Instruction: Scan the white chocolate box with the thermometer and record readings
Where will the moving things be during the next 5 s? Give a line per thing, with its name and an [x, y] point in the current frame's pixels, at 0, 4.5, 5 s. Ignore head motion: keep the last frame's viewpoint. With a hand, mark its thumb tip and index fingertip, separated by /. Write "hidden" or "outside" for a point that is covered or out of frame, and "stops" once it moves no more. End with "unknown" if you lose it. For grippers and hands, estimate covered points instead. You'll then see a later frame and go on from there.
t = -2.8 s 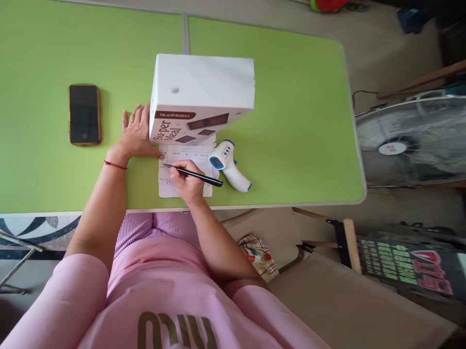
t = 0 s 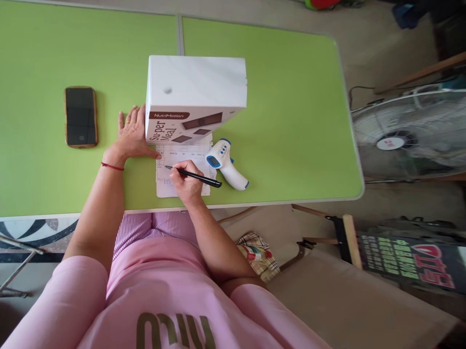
white and blue infrared thermometer: [225, 164] [185, 164] [191, 166]

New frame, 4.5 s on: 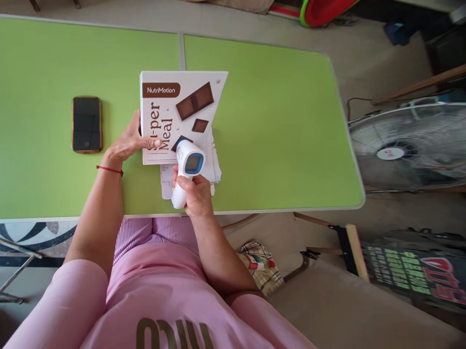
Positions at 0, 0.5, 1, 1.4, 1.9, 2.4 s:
white NutriMotion chocolate box: hidden hidden [178, 108] [185, 97] [191, 103] [196, 107]
white and blue infrared thermometer: [186, 170] [193, 172] [217, 164] [225, 167] [230, 172] [230, 172]
black pen: hidden hidden [190, 175] [190, 175] [192, 175] [210, 191]
right hand: [174, 175]/[171, 171] [178, 177]/[177, 177] [202, 174]/[208, 166] [218, 173]/[227, 162] [188, 170]/[189, 156] [201, 174]/[187, 170]

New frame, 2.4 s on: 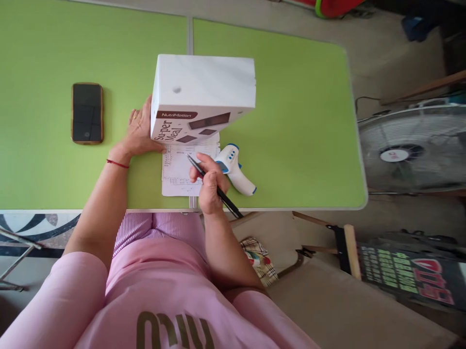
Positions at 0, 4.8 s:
black pen: [215, 187] [203, 182]
right hand: [204, 170]/[189, 165] [192, 166]/[186, 159]

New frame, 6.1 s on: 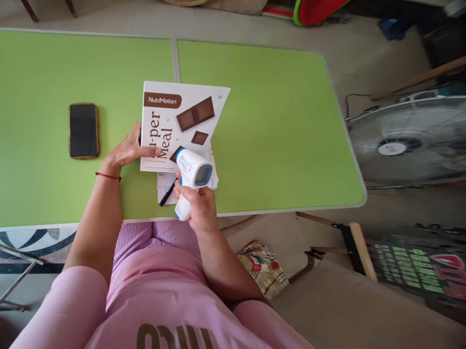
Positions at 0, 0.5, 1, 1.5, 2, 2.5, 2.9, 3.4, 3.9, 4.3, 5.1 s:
white NutriMotion chocolate box: [181, 123] [181, 127] [180, 127] [180, 128] [179, 128] [178, 127] [181, 129] [183, 108] [195, 121] stops
white and blue infrared thermometer: [191, 177] [182, 179] [183, 178] [183, 180] [183, 179] [226, 171] [217, 164] [222, 172] stops
black pen: [168, 193] [168, 193] [168, 193] [168, 193] [168, 193] [168, 193] [168, 193] [180, 186] [196, 203] [195, 185] [185, 188]
left hand: [163, 156]/[159, 135] [163, 162]/[163, 140] [165, 163]/[165, 139] [166, 168]/[170, 141] [165, 166]/[168, 139] [162, 163]/[166, 138] [161, 161]/[163, 134] [164, 150]/[158, 122] unknown
right hand: [177, 187]/[171, 180] [167, 185]/[168, 184] [170, 185]/[170, 182] [170, 186]/[171, 182] [169, 186]/[170, 182] [209, 178]/[206, 174] [214, 172]/[219, 164] [176, 175]/[181, 171] [186, 188]/[187, 179] [172, 175]/[176, 176] [167, 180]/[171, 183]

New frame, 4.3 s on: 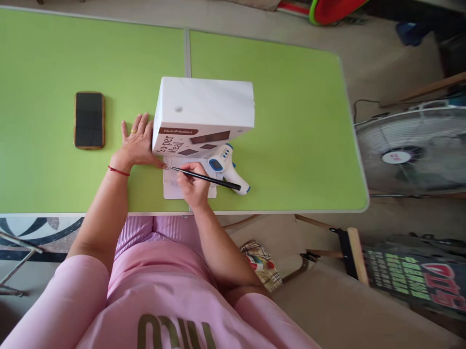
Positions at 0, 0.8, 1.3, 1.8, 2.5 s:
black pen: [205, 178] [194, 182] [195, 182] stops
right hand: [177, 170]/[180, 171] [171, 175]/[174, 178] stops

